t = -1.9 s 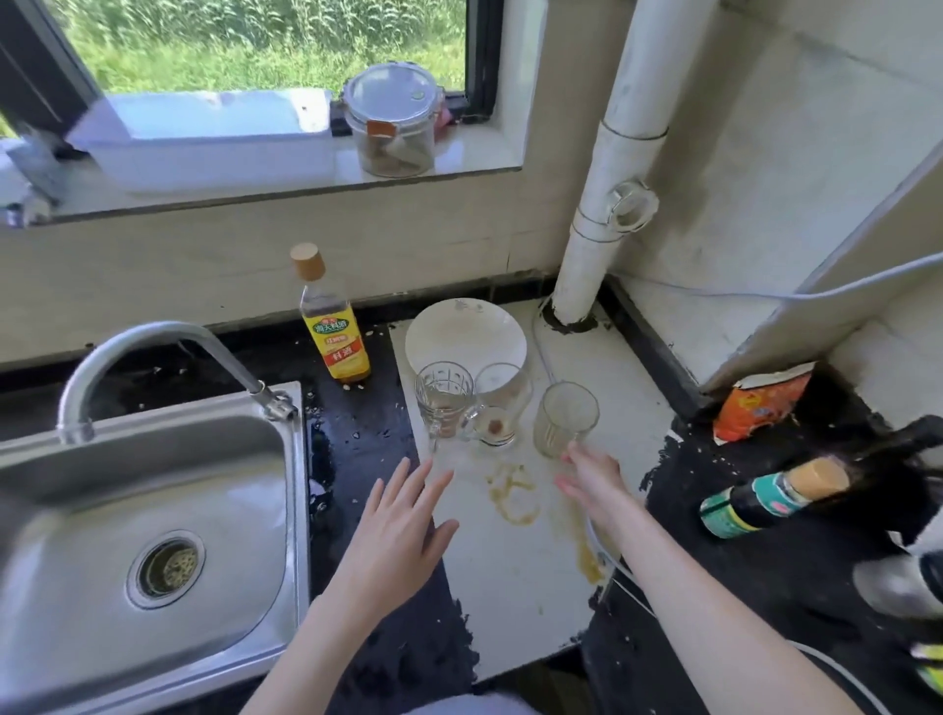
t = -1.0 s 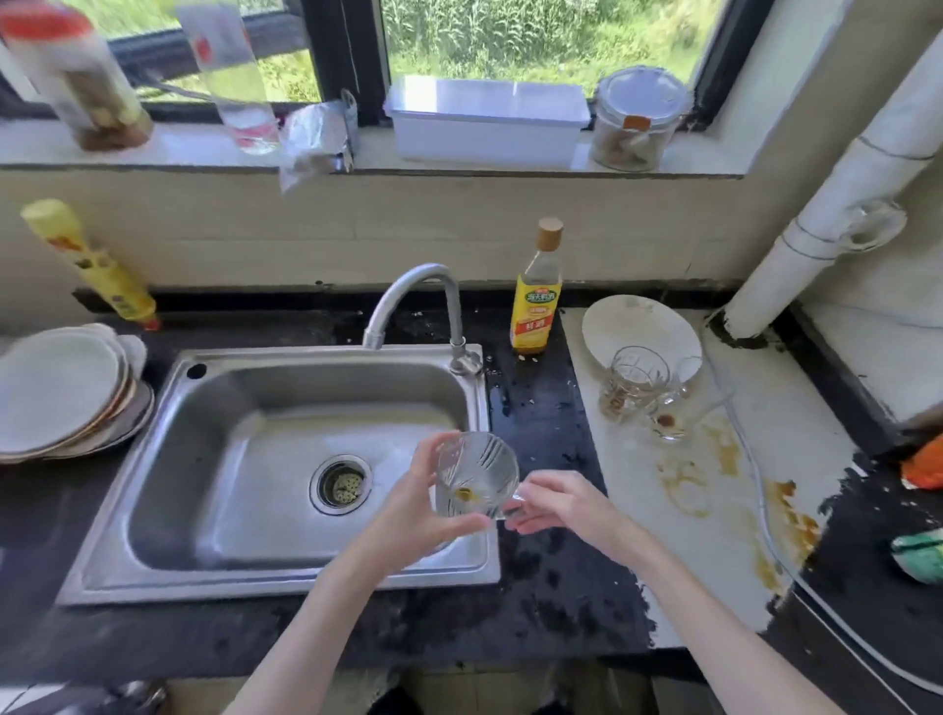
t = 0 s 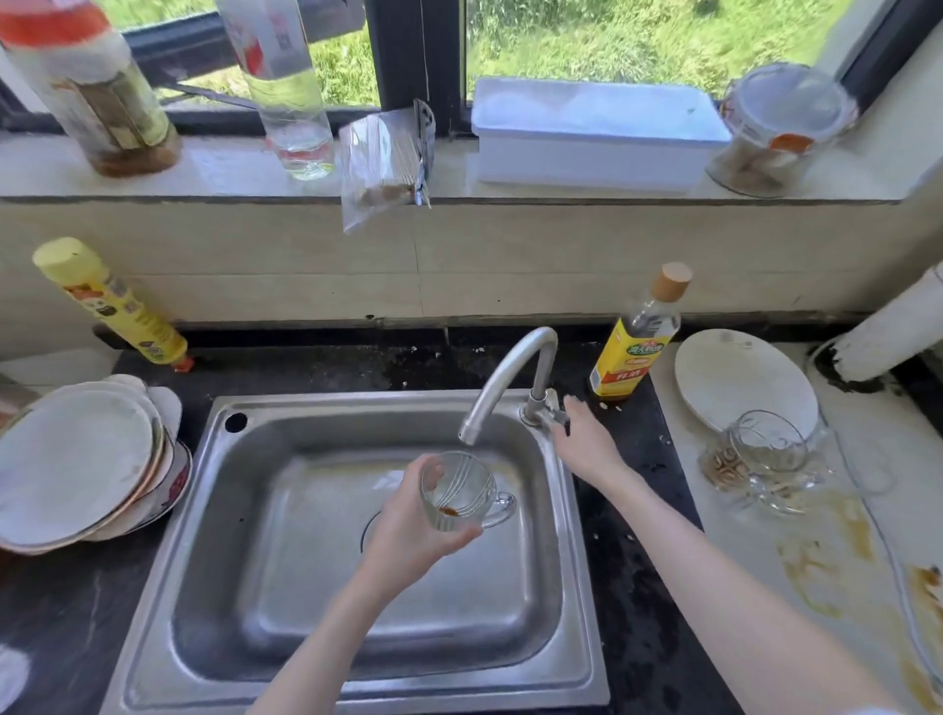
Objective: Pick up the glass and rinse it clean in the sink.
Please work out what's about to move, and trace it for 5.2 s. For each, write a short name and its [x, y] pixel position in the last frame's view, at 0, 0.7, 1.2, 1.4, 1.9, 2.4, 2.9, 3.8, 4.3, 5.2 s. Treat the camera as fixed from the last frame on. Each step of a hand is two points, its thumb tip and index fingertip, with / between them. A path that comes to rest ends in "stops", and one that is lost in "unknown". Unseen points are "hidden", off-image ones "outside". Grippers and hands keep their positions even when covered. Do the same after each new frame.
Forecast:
ribbed glass mug: [457, 492] [456, 490] [460, 494] [460, 495] [467, 528] [465, 500] [443, 511] [458, 496] [442, 495] [465, 471]
left hand: [480, 528]/[451, 467] [482, 528]/[452, 462] [483, 533]/[450, 461] [482, 534]/[450, 462] [481, 499]/[449, 478] [447, 485]/[467, 499] [423, 447]/[424, 451] [436, 458]/[434, 434] [418, 439]/[428, 450] [474, 457]/[450, 407]
right hand: [556, 422]/[561, 400] [520, 477]/[534, 432] [523, 481]/[534, 434] [525, 467]/[530, 440] [491, 482]/[495, 503] [496, 475]/[505, 495] [471, 475]/[460, 490] [490, 473]/[478, 483] [452, 485]/[467, 462] [480, 443]/[444, 444]

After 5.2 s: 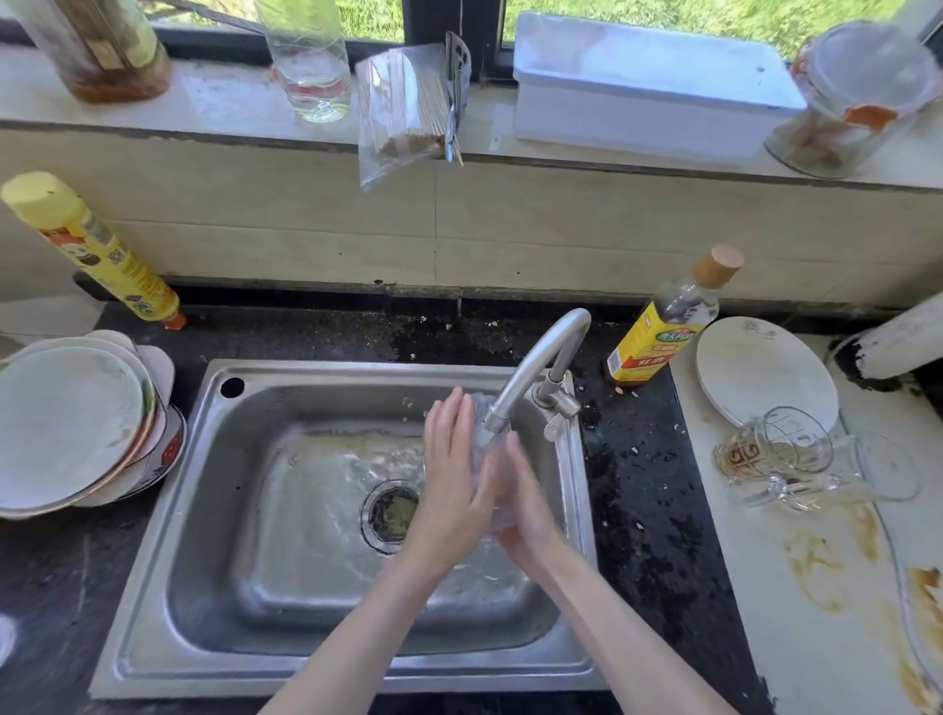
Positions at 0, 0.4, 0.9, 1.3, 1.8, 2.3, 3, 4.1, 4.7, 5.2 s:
ribbed glass mug: [486, 460] [471, 473] [500, 473] [495, 493] [512, 494] [489, 485] [493, 448] [485, 470] [479, 473] [499, 477]
left hand: [500, 448]/[473, 391] [433, 400]/[450, 431] [470, 444]/[465, 398] [437, 422]/[460, 471] [451, 424]/[486, 465] [435, 457]/[449, 456] [478, 472]/[474, 481] [505, 517]/[521, 474] [497, 516]/[499, 499] [477, 501]/[497, 492]
right hand: [503, 431]/[462, 428] [490, 454]/[457, 445] [523, 428]/[484, 433] [509, 455]/[505, 435] [520, 458]/[506, 446] [494, 465]/[492, 438] [537, 430]/[493, 430] [522, 430]/[486, 441] [511, 432]/[481, 450] [517, 447]/[490, 470]

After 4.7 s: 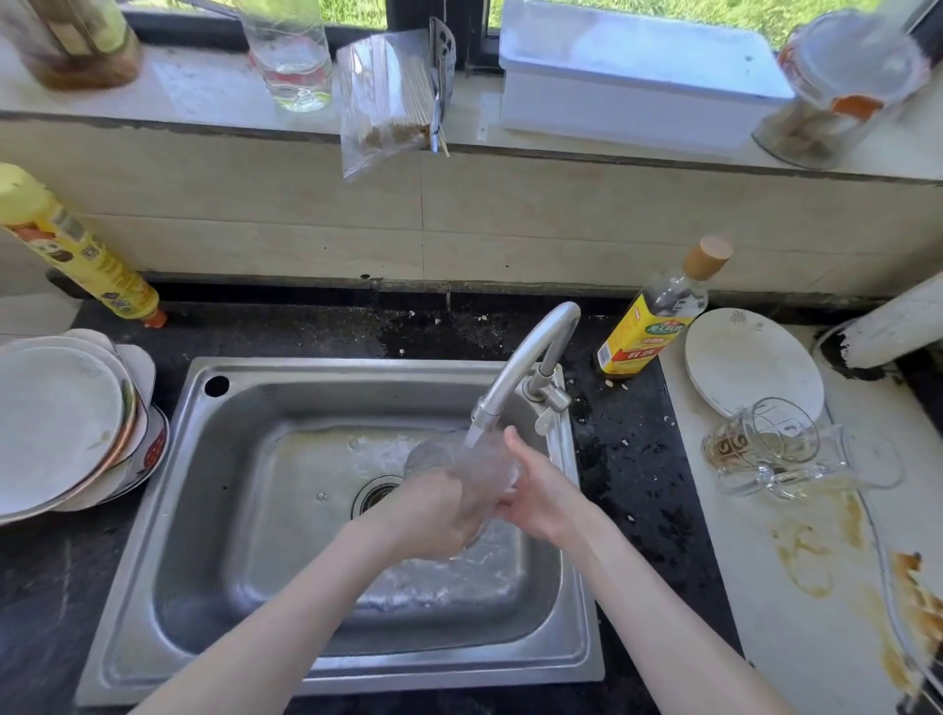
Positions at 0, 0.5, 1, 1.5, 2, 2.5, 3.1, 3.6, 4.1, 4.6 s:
ribbed glass mug: [469, 469] [489, 473] [478, 466] [483, 469] [482, 466] [479, 459] [495, 455] [493, 459] [491, 456] [476, 460]
left hand: [487, 512]/[490, 494] [467, 497]/[488, 487] [472, 508]/[490, 485] [476, 514]/[477, 500] [509, 515]/[513, 492] [513, 462]/[524, 466] [510, 481]/[513, 484] [483, 494]/[488, 492] [472, 474]/[460, 469] [488, 498]/[465, 496]
right hand: [501, 427]/[471, 445] [507, 442]/[480, 465] [505, 428]/[478, 452] [505, 437]/[473, 459] [519, 428]/[482, 449] [514, 434]/[476, 450] [526, 441]/[488, 450] [518, 445]/[492, 456] [529, 443]/[488, 449] [515, 444]/[463, 461]

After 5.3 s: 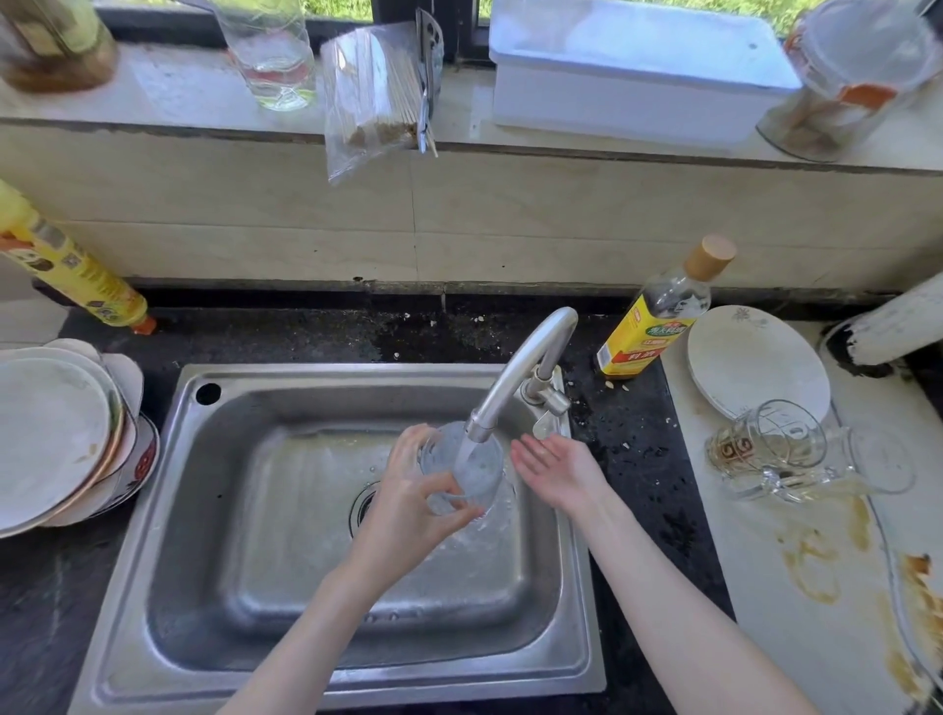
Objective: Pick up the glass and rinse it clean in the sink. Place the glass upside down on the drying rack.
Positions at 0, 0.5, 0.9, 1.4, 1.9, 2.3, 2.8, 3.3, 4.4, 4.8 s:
ribbed glass mug: [461, 466] [466, 460] [476, 447] [482, 477] [499, 504] [507, 519] [527, 566] [609, 676] hidden hidden
left hand: [484, 509]/[466, 501] [480, 508]/[459, 503] [487, 491]/[465, 489] [511, 510]/[486, 495] [512, 543]/[461, 456] [508, 566]/[457, 488] [535, 590]/[487, 523] outside/[595, 602] unknown
right hand: [538, 439]/[525, 435] [547, 422]/[533, 420] [580, 396]/[554, 397] [505, 457]/[450, 491] [522, 464]/[511, 464] [486, 493]/[524, 435] [518, 516]/[542, 451] [578, 515]/[547, 493] unknown

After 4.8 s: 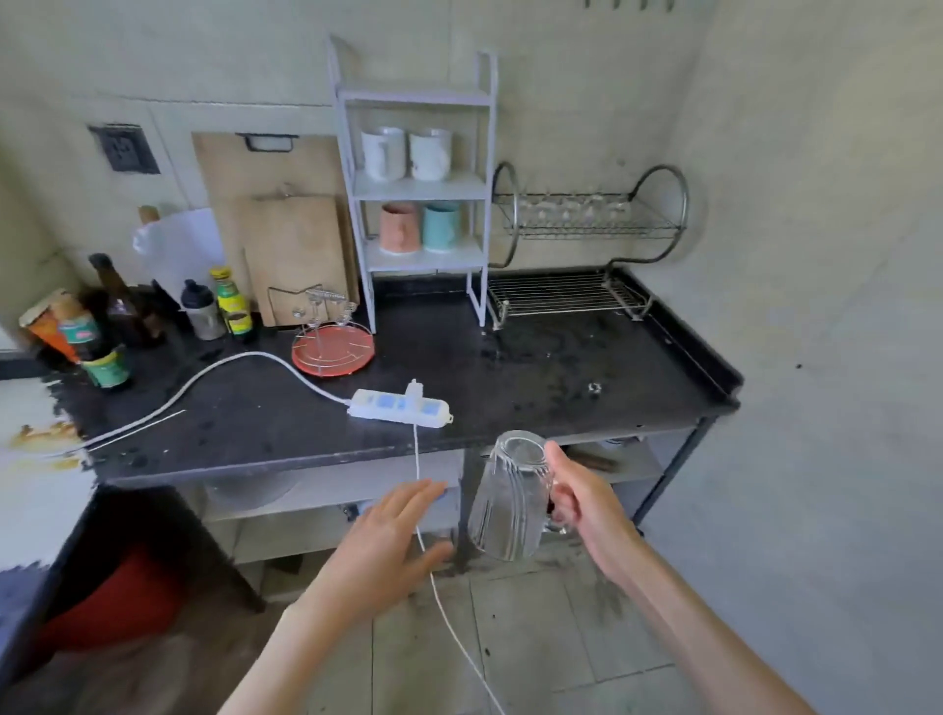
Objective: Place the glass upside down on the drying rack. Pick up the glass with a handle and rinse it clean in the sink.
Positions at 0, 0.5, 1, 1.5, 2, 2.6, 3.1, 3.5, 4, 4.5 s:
ribbed glass mug: [511, 495] [600, 344] [579, 269] [538, 261] [538, 262] [551, 260] hidden hidden hidden hidden
left hand: [459, 539]/[448, 472] [542, 368]/[529, 350] [537, 321]/[525, 297] [529, 311]/[514, 290] [531, 307]/[514, 288] [537, 372]/[509, 365] [415, 504]/[381, 528] [188, 512]/[123, 530] outside outside
right hand: [543, 444]/[570, 490] [612, 337]/[610, 355] [582, 272]/[579, 290] [534, 268]/[535, 285] [537, 269]/[540, 287] [546, 353]/[536, 332] [418, 458]/[389, 426] [202, 453]/[171, 429] outside outside

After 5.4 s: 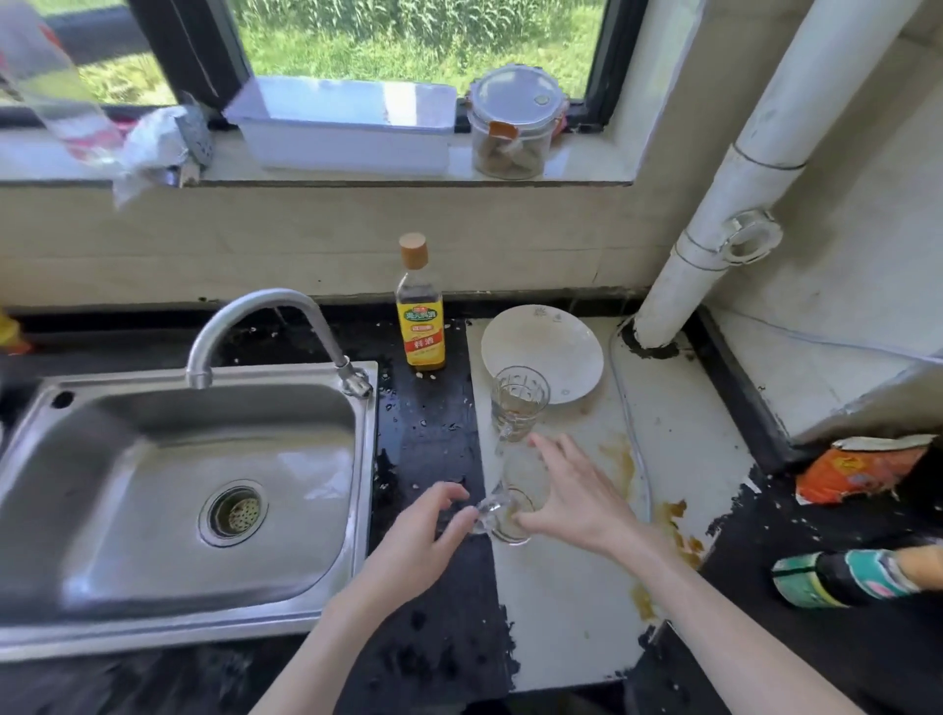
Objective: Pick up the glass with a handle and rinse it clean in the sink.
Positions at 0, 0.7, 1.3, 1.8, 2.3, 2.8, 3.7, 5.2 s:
tall plain glass mug: [514, 494] [229, 516] [250, 480] [254, 475] [264, 478] [275, 517] [265, 498] [230, 471]
left hand: [472, 509]/[476, 495] [148, 531]/[164, 539] [190, 474]/[205, 474] [188, 459]/[226, 470] [196, 469]/[228, 475] [200, 468]/[209, 496] [186, 469]/[209, 481] [167, 493]/[171, 500]
right hand: [506, 513]/[519, 432] [139, 552]/[177, 449] [317, 392]/[327, 369] [319, 442]/[327, 404] [318, 447]/[329, 414] [227, 448]/[252, 483] [210, 503]/[239, 474] [185, 497]/[200, 440]

